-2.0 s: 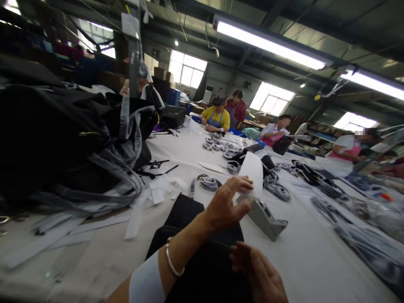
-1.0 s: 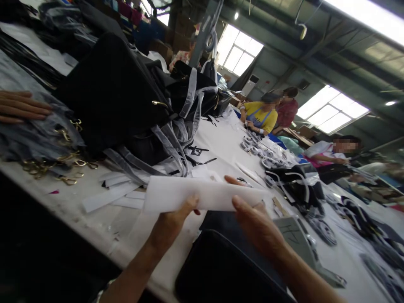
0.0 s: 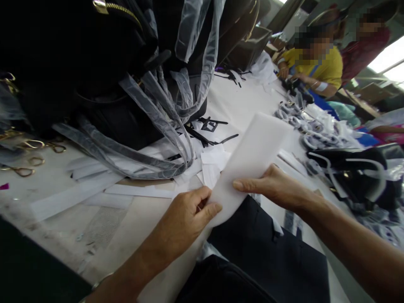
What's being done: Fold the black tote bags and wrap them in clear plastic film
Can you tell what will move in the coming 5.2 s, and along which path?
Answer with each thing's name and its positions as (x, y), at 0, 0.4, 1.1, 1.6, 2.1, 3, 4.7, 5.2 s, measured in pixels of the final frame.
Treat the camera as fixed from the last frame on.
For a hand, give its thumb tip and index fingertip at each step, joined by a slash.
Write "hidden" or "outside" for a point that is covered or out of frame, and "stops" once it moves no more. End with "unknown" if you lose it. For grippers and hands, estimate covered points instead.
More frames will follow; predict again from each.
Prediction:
white foam strip: (247, 167) (239, 160) (242, 168) (236, 182) (235, 192) (240, 199) (242, 208) (252, 215)
black tote bag: (259, 265) (258, 264) (265, 269) (270, 274) (271, 281) (267, 285) (276, 280) (273, 276)
left hand: (221, 204)/(212, 215) (198, 248)/(218, 246) (190, 263)/(212, 242) (208, 270)/(224, 255) (205, 268)/(225, 257) (198, 263)/(205, 268) (220, 281)/(220, 279) unknown
right hand: (239, 189)/(231, 175) (236, 173)/(237, 169) (239, 187)/(234, 184) (242, 208)/(238, 202) (242, 218)/(236, 216) (248, 216)/(242, 213) (259, 216)/(259, 223) (261, 215)/(268, 226)

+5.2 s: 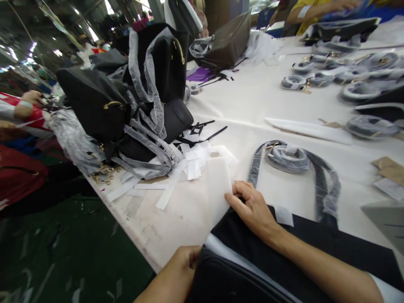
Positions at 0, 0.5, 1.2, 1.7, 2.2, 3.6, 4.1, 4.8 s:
white foam strip: (219, 194) (220, 193) (220, 192) (220, 195) (219, 208) (205, 234) (210, 227) (205, 234)
black tote bag: (281, 269) (283, 270) (282, 269) (281, 265) (283, 255) (280, 258) (273, 281) (268, 261)
right hand: (229, 193)/(238, 204) (231, 191)/(242, 203) (232, 190)/(241, 202) (232, 188)/(231, 193) (238, 182)/(236, 178) (228, 187)/(227, 185) (227, 186)/(232, 195) (231, 186)/(229, 186)

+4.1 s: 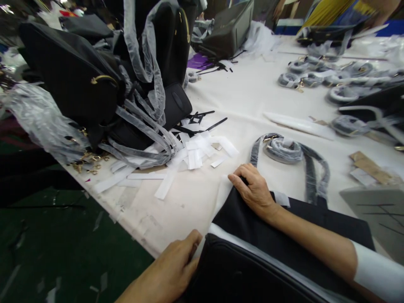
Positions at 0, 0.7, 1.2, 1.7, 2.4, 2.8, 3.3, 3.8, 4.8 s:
white foam strip: (215, 215) (208, 222) (200, 242) (194, 254) (199, 249) (199, 247) (198, 248) (185, 270) hidden
black tote bag: (278, 257) (273, 240) (275, 248) (271, 271) (274, 284) (272, 285) outside outside outside
right hand: (231, 175)/(236, 183) (235, 175)/(234, 175) (236, 177)/(231, 177) (238, 177)/(237, 176) (232, 216)/(226, 193) (237, 232)/(230, 209) (231, 288)/(233, 254) (239, 257)/(246, 254) (256, 258)/(265, 234)

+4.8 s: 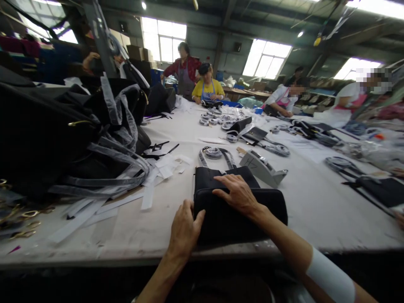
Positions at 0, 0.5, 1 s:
left hand: (200, 210)/(195, 208) (191, 196)/(187, 199) (191, 188)/(188, 191)
right hand: (217, 189)/(217, 181) (269, 196)/(265, 195) (258, 191)/(257, 193)

